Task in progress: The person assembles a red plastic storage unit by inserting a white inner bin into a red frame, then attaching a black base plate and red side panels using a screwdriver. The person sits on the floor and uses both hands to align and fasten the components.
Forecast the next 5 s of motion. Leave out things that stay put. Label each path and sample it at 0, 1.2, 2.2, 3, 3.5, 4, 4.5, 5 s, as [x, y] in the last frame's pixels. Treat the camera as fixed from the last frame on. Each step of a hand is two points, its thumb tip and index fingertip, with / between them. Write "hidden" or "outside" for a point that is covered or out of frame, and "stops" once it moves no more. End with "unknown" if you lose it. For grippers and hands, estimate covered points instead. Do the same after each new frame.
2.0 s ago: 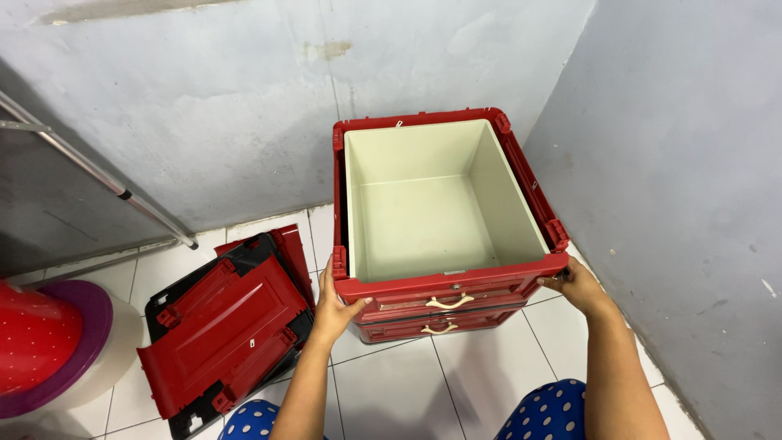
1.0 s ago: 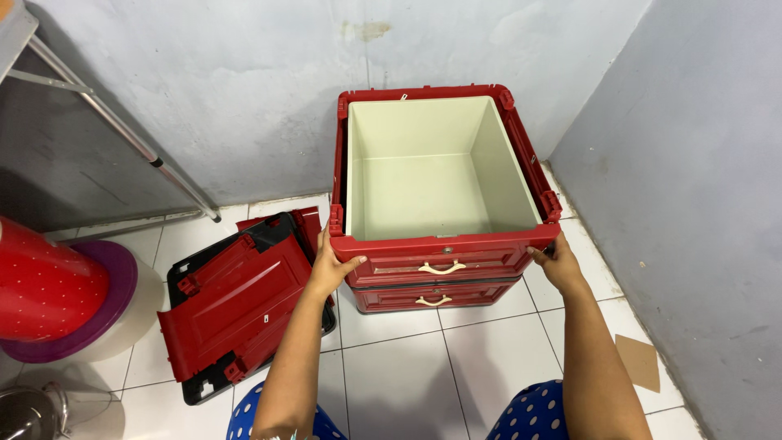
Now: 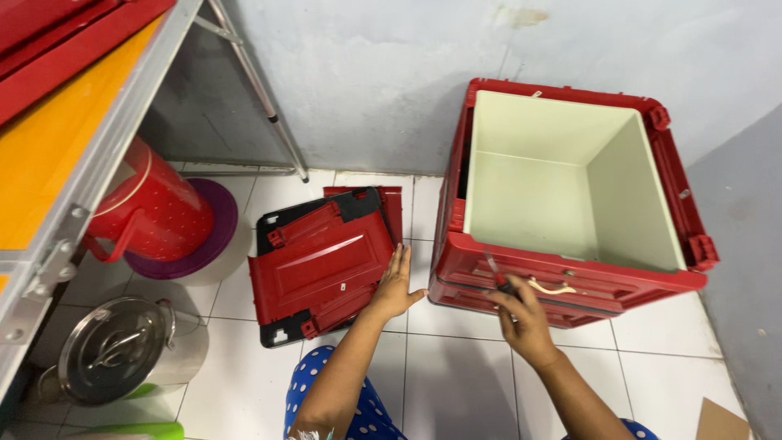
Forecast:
black square base plate: [291, 328] [356, 205] [373, 268] [365, 235] [353, 209] [355, 181] [361, 175] [373, 176]
screwdriver with red collar: [505, 285] [405, 293] [415, 297] [444, 292] [441, 288] [462, 277] [509, 264] [530, 279]
red side panel with white sticker: [321, 268] [321, 268] [316, 239] [293, 249] [267, 255] stops
red side panel with corner tabs: [338, 310] [338, 310] [356, 268] [340, 256] [325, 264] stops
left hand: [427, 294]/[405, 246] [339, 317]/[309, 304] [326, 287]/[310, 281] [320, 286]/[287, 293] [330, 290]/[307, 299] [300, 271]/[303, 277] [279, 250]/[306, 258] [280, 251]/[303, 253]
right hand: [500, 304]/[488, 292] [391, 301]/[403, 288] [409, 286]/[409, 282] [420, 289]/[425, 290] [413, 285]/[420, 279] [429, 273]/[436, 255] [483, 262]/[477, 248] [508, 274]/[499, 246]

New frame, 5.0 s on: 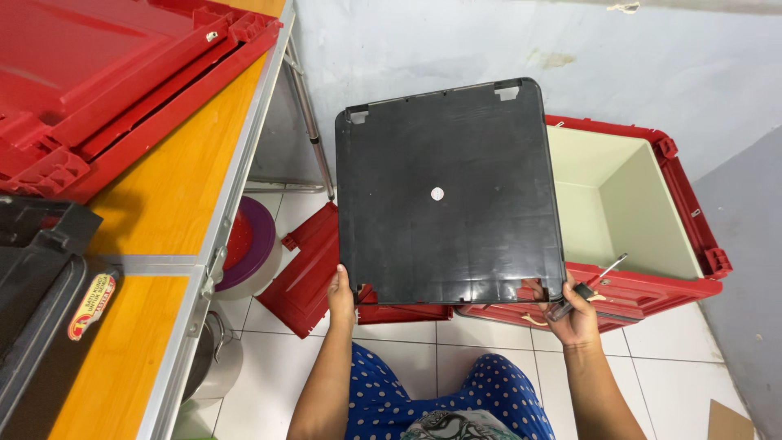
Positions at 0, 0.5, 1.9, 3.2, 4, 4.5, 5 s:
black square base plate: [446, 196] [459, 199] [501, 191] [553, 207] [570, 215] [585, 196] [591, 196]
screwdriver with red collar: [584, 291] [586, 305] [527, 309] [664, 319] [700, 308] [727, 265] [736, 265]
left hand: [339, 264]/[356, 267] [343, 265]/[358, 262] [424, 270]/[436, 277] [547, 282]/[556, 277] [456, 217]/[458, 218] [472, 228]/[472, 218] [487, 227]/[488, 218]
right hand: [565, 286]/[550, 262] [572, 300]/[561, 283] [511, 303]/[513, 290] [637, 311]/[628, 289] [672, 309]/[670, 288] [702, 266]/[701, 247] [709, 265]/[709, 249]

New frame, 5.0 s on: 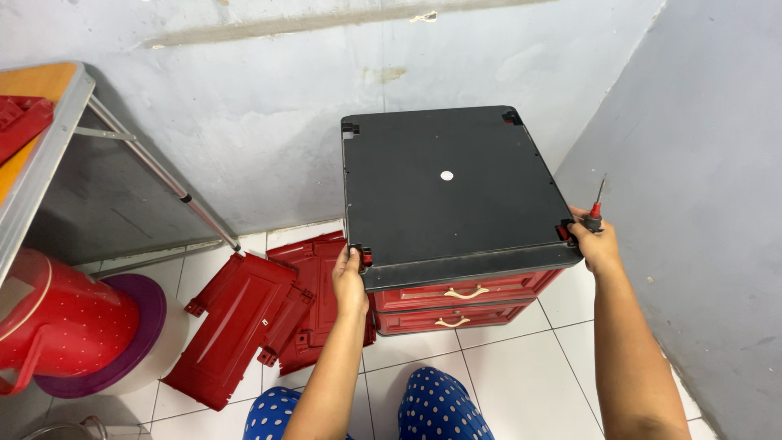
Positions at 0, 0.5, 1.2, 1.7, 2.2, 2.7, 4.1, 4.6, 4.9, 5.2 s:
black square base plate: [448, 189] [449, 202] [465, 190] stops
screwdriver with red collar: [593, 220] [591, 258] [603, 243] [600, 248] [587, 258] [588, 264] [604, 272] [599, 266] [600, 268] [610, 267]
left hand: [353, 249]/[357, 237] [337, 240]/[346, 235] [356, 218]/[361, 216] [358, 220]/[362, 214] [360, 224]/[355, 208] [368, 231]/[356, 204] [362, 241]/[356, 226] [361, 243]/[357, 227] [364, 241]/[359, 230] [362, 238]/[354, 225]
right hand: [572, 225]/[570, 209] [568, 259]/[571, 242] [577, 245]/[581, 228] [575, 249]/[576, 236] [570, 256]/[575, 242] [566, 263]/[577, 245] [577, 266]/[587, 251] [574, 262]/[585, 247] [574, 262]/[585, 247] [583, 262]/[585, 249]

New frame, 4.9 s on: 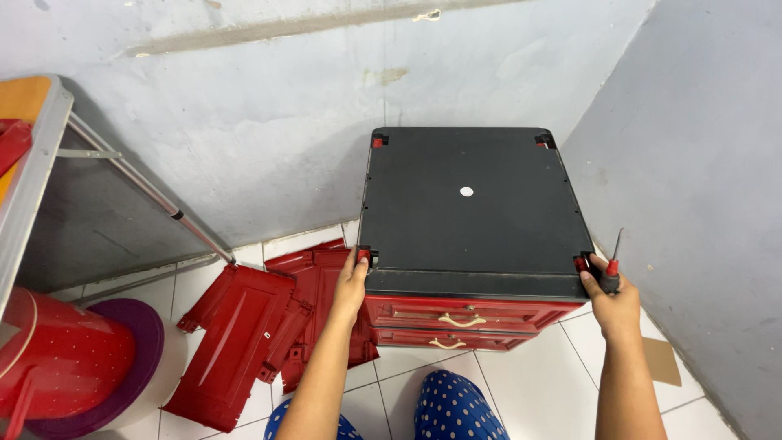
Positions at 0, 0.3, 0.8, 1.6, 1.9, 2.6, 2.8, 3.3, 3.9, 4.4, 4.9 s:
screwdriver with red collar: [610, 277] [619, 276] [610, 278] [560, 280] [561, 279] [569, 263] [638, 271] [616, 284] [645, 256] [635, 250] [619, 237]
left hand: [365, 257]/[359, 244] [363, 254]/[354, 240] [362, 253]/[356, 237] [374, 260]/[359, 240] [377, 259]/[362, 238] [535, 260]/[531, 236] [531, 259]/[525, 236] stops
right hand: [583, 272]/[593, 256] [591, 271]/[593, 257] [582, 277]/[586, 256] [542, 278]/[549, 257] [543, 277]/[550, 255] [548, 263]/[554, 241] [612, 263]/[603, 251] [623, 300]/[626, 285] [663, 253]/[668, 234] [642, 251]/[638, 227] [623, 246]/[616, 223]

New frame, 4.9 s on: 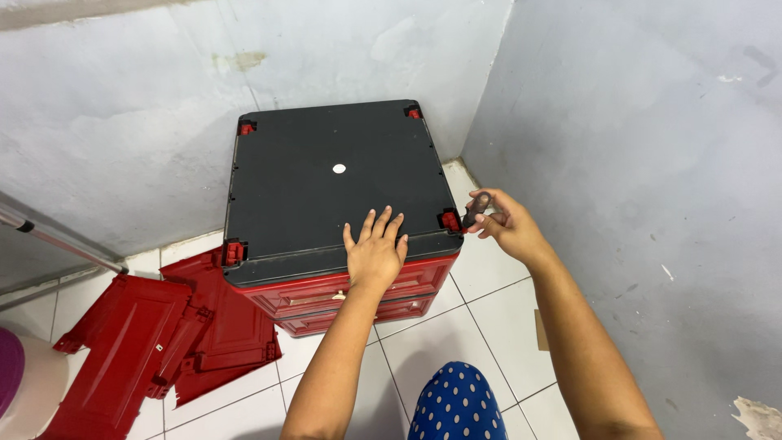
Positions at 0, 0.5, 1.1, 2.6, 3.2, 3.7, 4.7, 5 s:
screwdriver with red collar: [475, 210] [471, 210] [480, 210] [470, 216] [466, 212] [475, 195] [266, 230] [258, 233]
left hand: [404, 238]/[399, 216] [405, 238]/[401, 216] [406, 237]/[402, 216] [401, 236]/[398, 215] [401, 235]/[397, 215] [406, 234]/[400, 211] [269, 263]/[219, 241] [267, 264]/[235, 235]
right hand: [478, 219]/[473, 197] [469, 220]/[466, 201] [466, 219]/[472, 208] [459, 227]/[464, 210] [464, 226]/[459, 201] [462, 197]/[473, 195] [268, 221]/[264, 209] [261, 228]/[259, 208]

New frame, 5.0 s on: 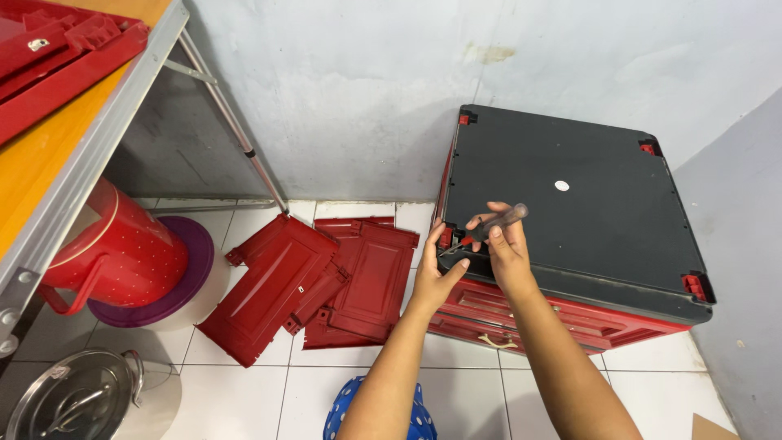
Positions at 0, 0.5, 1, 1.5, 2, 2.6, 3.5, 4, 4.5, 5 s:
red plastic drawer unit: [562, 324] [562, 324] [562, 324] [562, 324] [562, 324] [562, 324] [562, 324] [562, 324] [546, 327] [544, 327]
screwdriver with red collar: [483, 231] [454, 236] [444, 233] [449, 229] [451, 241] [444, 246] [446, 243] [581, 233] [646, 294] [653, 298]
left hand: [468, 262]/[441, 223] [464, 269]/[449, 225] [460, 262]/[437, 221] [458, 263]/[440, 221] [457, 262]/[442, 222] [454, 262]/[437, 223] [456, 261]/[439, 225] [456, 264]/[448, 227] [471, 292]/[452, 234] [459, 290]/[449, 239]
right hand: [494, 228]/[487, 206] [450, 247]/[445, 232] [443, 248]/[438, 230] [454, 241]/[443, 219] [448, 252]/[438, 236] [442, 256]/[431, 241] [433, 250]/[438, 242] [578, 231]/[578, 220] [630, 302]/[635, 289] [620, 317]/[641, 296]

